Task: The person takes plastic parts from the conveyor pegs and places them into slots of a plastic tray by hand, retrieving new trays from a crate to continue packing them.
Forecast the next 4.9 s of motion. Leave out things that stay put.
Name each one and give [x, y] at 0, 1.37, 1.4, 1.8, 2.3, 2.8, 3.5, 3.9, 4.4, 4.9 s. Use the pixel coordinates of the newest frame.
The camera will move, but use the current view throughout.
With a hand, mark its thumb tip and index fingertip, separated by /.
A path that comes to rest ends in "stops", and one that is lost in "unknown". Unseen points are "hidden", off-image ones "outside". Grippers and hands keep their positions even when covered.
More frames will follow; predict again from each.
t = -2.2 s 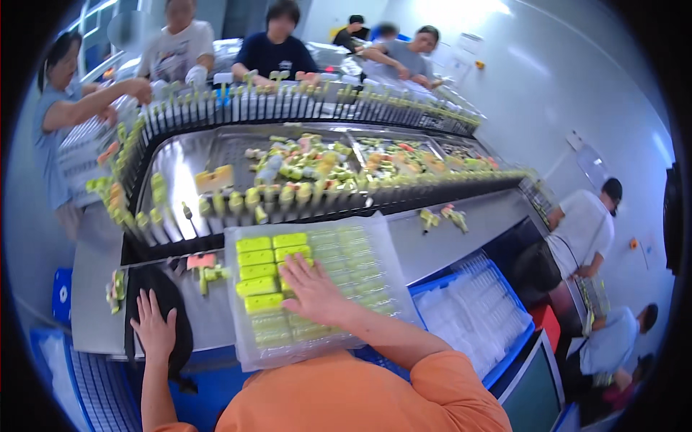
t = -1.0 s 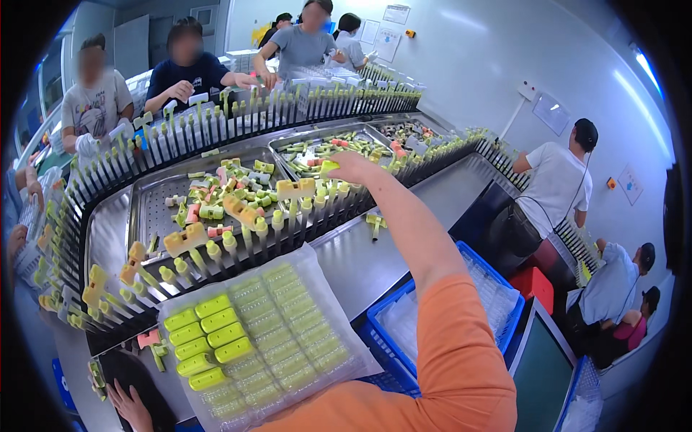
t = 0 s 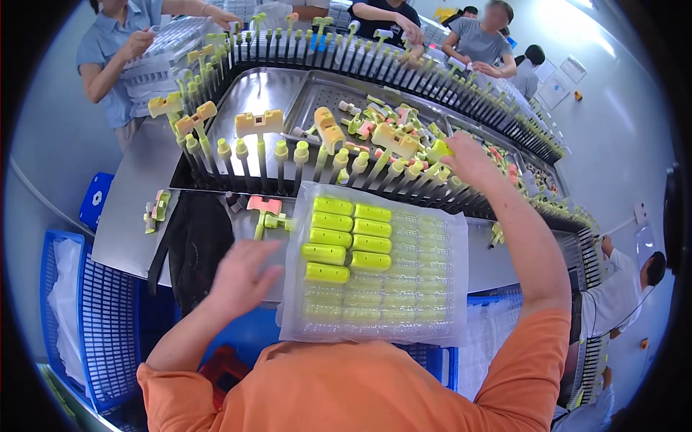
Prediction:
lime-green plastic part: [439, 151] [369, 277] stops
left hand: [273, 271]/[272, 244] [349, 284]/[351, 240] [350, 284]/[352, 240] [343, 273]/[344, 230] [335, 271]/[340, 229] [344, 282]/[344, 237] unknown

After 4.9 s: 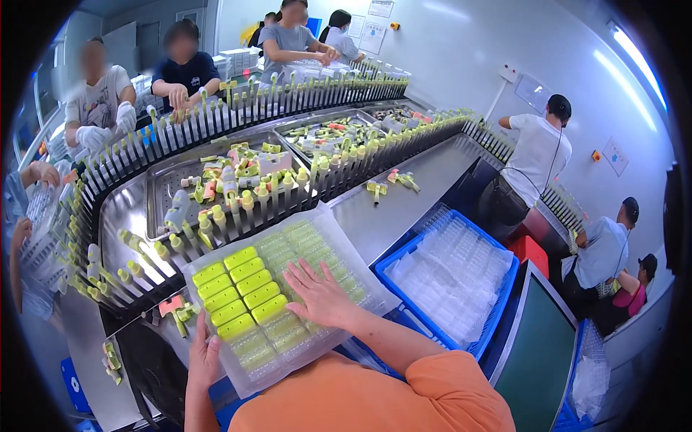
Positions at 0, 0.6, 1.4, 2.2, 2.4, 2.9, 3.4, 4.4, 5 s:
black waist bag: [151, 365] [151, 365] [155, 377] [161, 376] [162, 376] [165, 375] [131, 414] hidden hidden
left hand: [216, 338]/[201, 311] [132, 374]/[121, 370] [161, 412]/[156, 419] [186, 418]/[191, 413] [188, 418]/[192, 411] [195, 413]/[205, 407] [153, 431]/[141, 426] outside [238, 425]/[231, 419]

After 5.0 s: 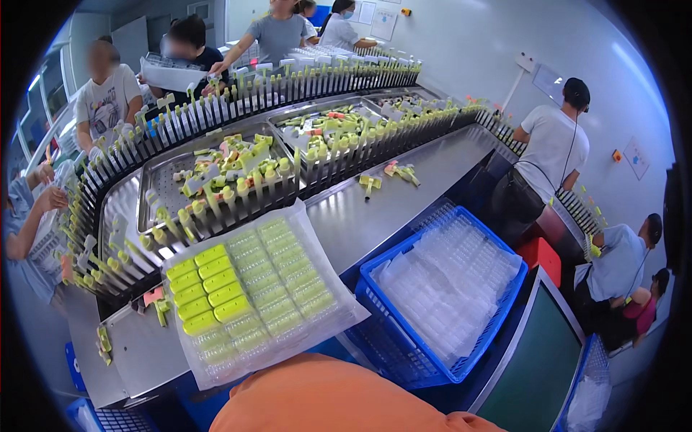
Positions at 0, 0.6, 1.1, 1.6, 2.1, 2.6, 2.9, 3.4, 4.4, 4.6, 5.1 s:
left hand: [205, 411]/[201, 405] [193, 404]/[192, 399] [216, 413]/[228, 405] [245, 409]/[245, 397] [238, 412]/[215, 397] [239, 411]/[205, 405] [209, 408]/[211, 401] [228, 404]/[217, 394] [229, 417]/[239, 424] [230, 424]/outside outside
right hand: [421, 405]/[418, 405] [424, 414]/[418, 418] [354, 371]/[357, 379] [371, 370]/[370, 374] [365, 363]/[366, 367] [369, 363]/[368, 366] [387, 358]/[385, 360] [397, 359]/[395, 359] [382, 383]/[378, 378] [381, 386]/[377, 383] [386, 382]/[384, 379]

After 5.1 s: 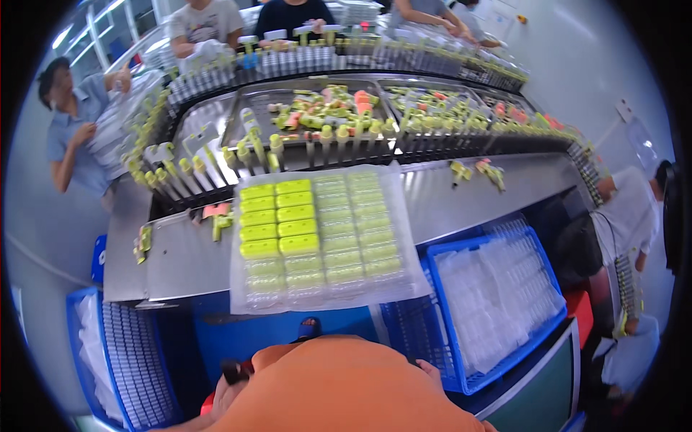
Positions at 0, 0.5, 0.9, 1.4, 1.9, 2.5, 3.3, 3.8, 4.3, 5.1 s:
lime-green plastic part: hidden hidden hidden [527, 134] [527, 134] [527, 134] [527, 134] [527, 134] [527, 134] [150, 160]
left hand: [231, 368]/[242, 375] [260, 308]/[251, 305] [292, 318]/[288, 311] [305, 316]/[305, 310] [325, 319]/[330, 315] [321, 320]/[321, 317] [300, 354]/[299, 351] [302, 361]/[307, 347] [297, 359]/[301, 348] [163, 169]/[173, 151]
right hand: [408, 365]/[406, 362] [404, 357]/[410, 351] [377, 354]/[377, 347] [310, 352]/[308, 351] [309, 356]/[302, 347] [324, 358]/[324, 357] [324, 352]/[328, 359] [323, 342]/[326, 349] [303, 346]/[317, 356] [318, 330]/[320, 339]

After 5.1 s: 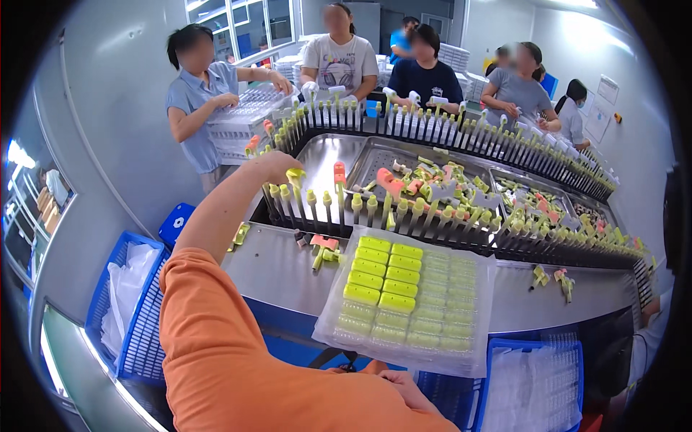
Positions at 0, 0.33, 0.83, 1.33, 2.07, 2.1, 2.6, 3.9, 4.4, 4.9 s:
black waist bag: hidden hidden hidden hidden hidden hidden hidden [195, 345] [164, 262] [265, 237]
lime-green plastic part: [294, 173] [266, 165] [341, 273] [362, 305] [353, 315] stops
lime-green plastic part: hidden hidden hidden hidden [615, 242] [615, 242] hidden [417, 186] [363, 202] [386, 321]
left hand: [288, 181]/[302, 170] [248, 175]/[250, 166] [329, 285]/[335, 265] [349, 311]/[359, 300] [302, 394]/[302, 370] [298, 397]/[300, 373] [271, 393]/[279, 372] [155, 342]/[174, 320] [129, 247]/[151, 224] [255, 237]/[259, 215]
right hand: [375, 377]/[372, 386] [344, 367]/[344, 375] [343, 374]/[341, 382] [354, 387]/[353, 396] [343, 383]/[347, 394] [342, 383]/[347, 393] [345, 386]/[346, 395] [427, 191]/[416, 179] [377, 220]/[367, 199] [391, 337]/[385, 316]

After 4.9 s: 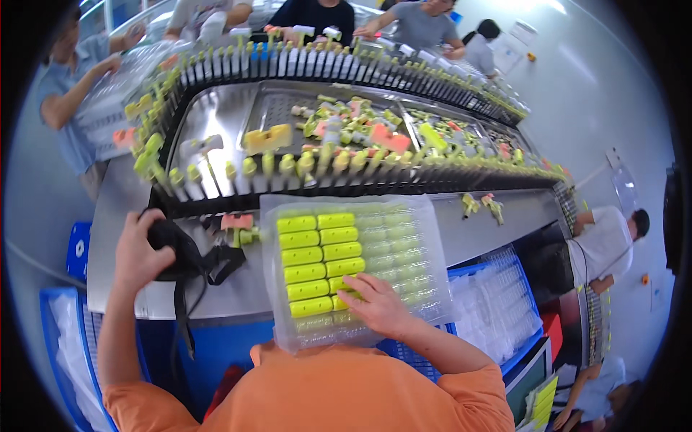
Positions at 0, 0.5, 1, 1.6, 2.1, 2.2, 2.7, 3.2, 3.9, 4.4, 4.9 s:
black waist bag: [175, 248] [187, 255] [188, 267] [193, 272] stops
lime-green plastic part: [434, 136] [375, 126] [298, 142] [220, 146] [361, 284] [362, 311] [361, 320] [357, 313] stops
lime-green plastic part: hidden hidden hidden [395, 139] [395, 139] [395, 139] [348, 135] [334, 271] [307, 318] stops
lime-green plastic part: hidden hidden hidden hidden hidden hidden hidden hidden [511, 166] [511, 166] [443, 138]
left hand: [164, 253]/[159, 221] [223, 279]/[224, 248] [230, 277]/[208, 247] [221, 277]/[201, 243] [289, 199]/[292, 190] [341, 174]/[340, 166] [346, 142]/[336, 128] [317, 281]/[334, 256] [417, 245]/[429, 221] [422, 213]/[417, 205] [436, 145]/[414, 143]
right hand: [355, 311]/[343, 293] [412, 147]/[384, 134] [330, 153]/[329, 130] [239, 158]/[237, 153] [373, 301]/[366, 276] [375, 322]/[367, 301] [358, 336]/[352, 312] [370, 331]/[371, 300] [370, 327]/[360, 305] [405, 265]/[403, 246] [433, 269]/[445, 248]

